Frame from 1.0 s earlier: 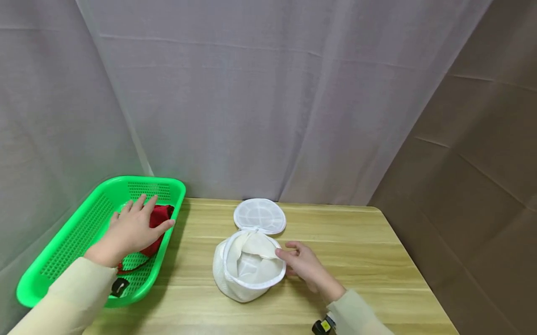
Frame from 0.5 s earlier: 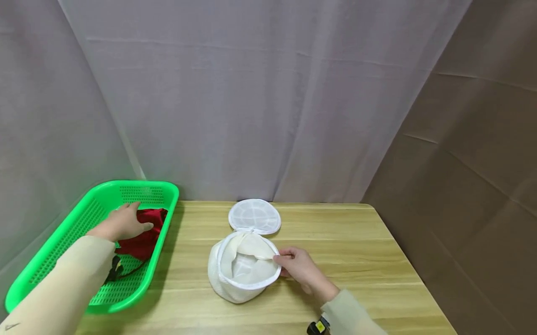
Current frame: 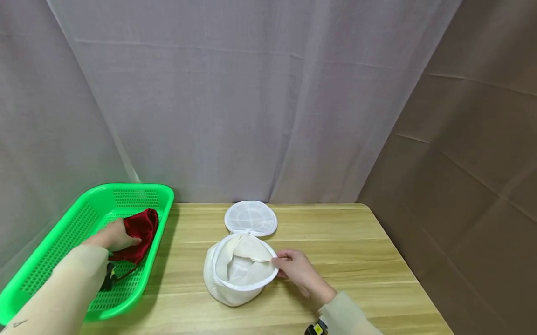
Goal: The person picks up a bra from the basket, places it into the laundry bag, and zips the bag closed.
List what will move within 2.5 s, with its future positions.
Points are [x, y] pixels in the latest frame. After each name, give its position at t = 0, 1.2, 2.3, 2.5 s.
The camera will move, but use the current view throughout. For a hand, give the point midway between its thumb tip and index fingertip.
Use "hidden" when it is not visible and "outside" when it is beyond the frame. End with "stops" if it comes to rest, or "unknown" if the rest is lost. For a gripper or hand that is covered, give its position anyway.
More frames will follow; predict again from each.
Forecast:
red bra: [141, 234] [141, 238] [156, 199] [168, 202]
left hand: [143, 233] [140, 233] [149, 195] [162, 195]

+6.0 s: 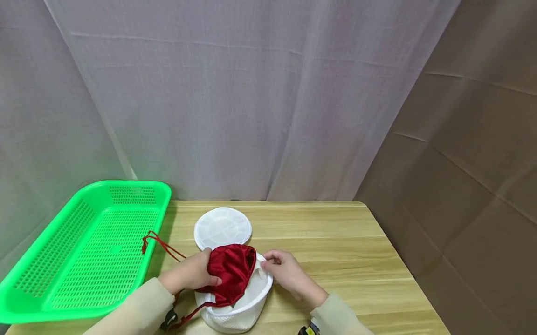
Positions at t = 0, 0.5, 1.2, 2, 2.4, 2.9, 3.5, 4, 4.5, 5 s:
red bra: [231, 271] [231, 252] [236, 250] [240, 259] [238, 257] [238, 256] [236, 256] [235, 256] [238, 254] [239, 253]
white mesh laundry bag: [235, 294] [232, 278] [234, 272] [237, 274] [238, 274] [238, 273] [237, 273] [236, 272] [238, 275] [242, 275]
left hand: [227, 270] [225, 243] [236, 239] [232, 249] [200, 239] [182, 236] [208, 221] [225, 222] [234, 248] [239, 265]
right hand: [269, 260] [273, 250] [269, 245] [272, 242] [275, 244] [277, 245] [275, 243] [274, 242] [275, 244] [276, 246]

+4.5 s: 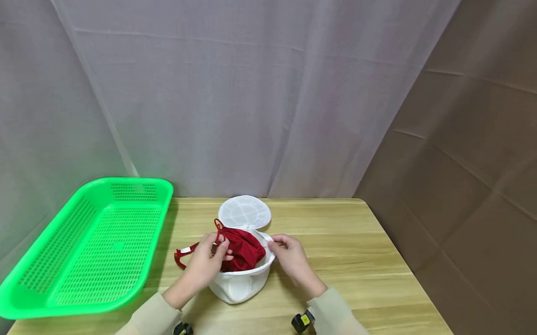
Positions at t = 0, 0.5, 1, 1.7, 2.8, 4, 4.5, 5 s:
left hand: [237, 244] [243, 261] [236, 263] [209, 257] [211, 255] [253, 264] [241, 256] [227, 248]
right hand: [277, 240] [278, 243] [279, 245] [280, 247] [284, 249] [281, 253] stops

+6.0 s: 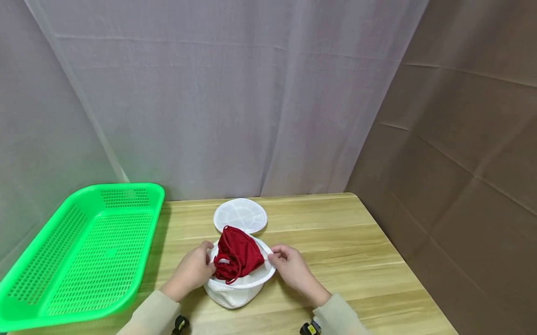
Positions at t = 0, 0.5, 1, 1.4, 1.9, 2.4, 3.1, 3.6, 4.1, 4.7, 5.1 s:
white mesh laundry bag: [238, 274] [239, 260] [241, 255] [243, 257] [244, 258] [244, 258] [245, 258] [244, 258] [242, 260] stops
left hand: [222, 255] [216, 232] [212, 229] [214, 234] [215, 232] [218, 220] [224, 216] [220, 210] [219, 208] [217, 210] [216, 213]
right hand: [277, 253] [283, 243] [290, 237] [293, 234] [294, 236] [294, 239] [294, 241] [293, 242] [292, 243] [287, 241] [287, 240]

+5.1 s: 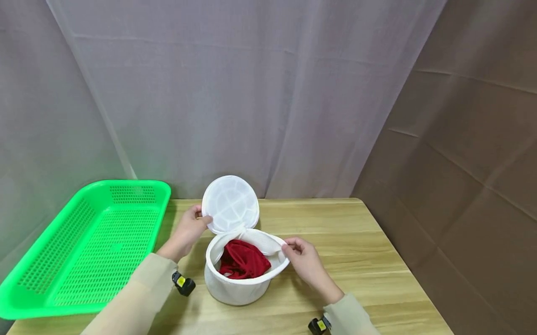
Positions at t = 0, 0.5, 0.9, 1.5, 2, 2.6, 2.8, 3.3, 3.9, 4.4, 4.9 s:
white mesh laundry bag: [242, 262] [241, 262] [241, 262] [242, 261] [245, 262] [245, 261] [244, 261] [244, 262] [244, 263] [246, 263] [243, 274]
left hand: [221, 213] [221, 214] [223, 224] [226, 237] [226, 236] [227, 230] [229, 229] [237, 232] [238, 230] [241, 230] [247, 240]
right hand: [291, 243] [289, 243] [290, 243] [290, 243] [292, 241] [291, 238] [290, 236] [287, 238] [284, 236] [282, 228] [270, 231]

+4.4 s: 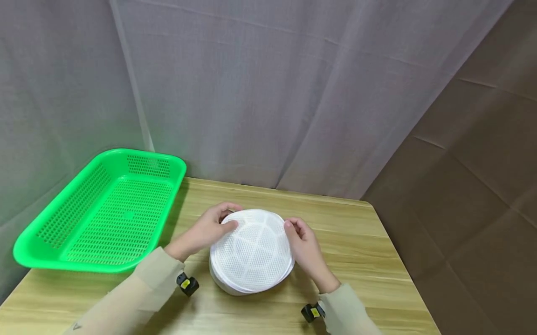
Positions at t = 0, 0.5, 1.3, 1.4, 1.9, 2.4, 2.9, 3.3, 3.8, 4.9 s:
white mesh laundry bag: [252, 251] [248, 262] [245, 263] [245, 263] [242, 260] [243, 267] [243, 269] [242, 269] [239, 262] [240, 269]
left hand: [250, 217] [256, 229] [255, 228] [255, 227] [251, 224] [259, 225] [258, 226] [257, 226] [247, 219] [260, 229]
right hand: [292, 222] [280, 223] [277, 232] [278, 232] [285, 234] [280, 231] [278, 232] [281, 235] [286, 238] [276, 240]

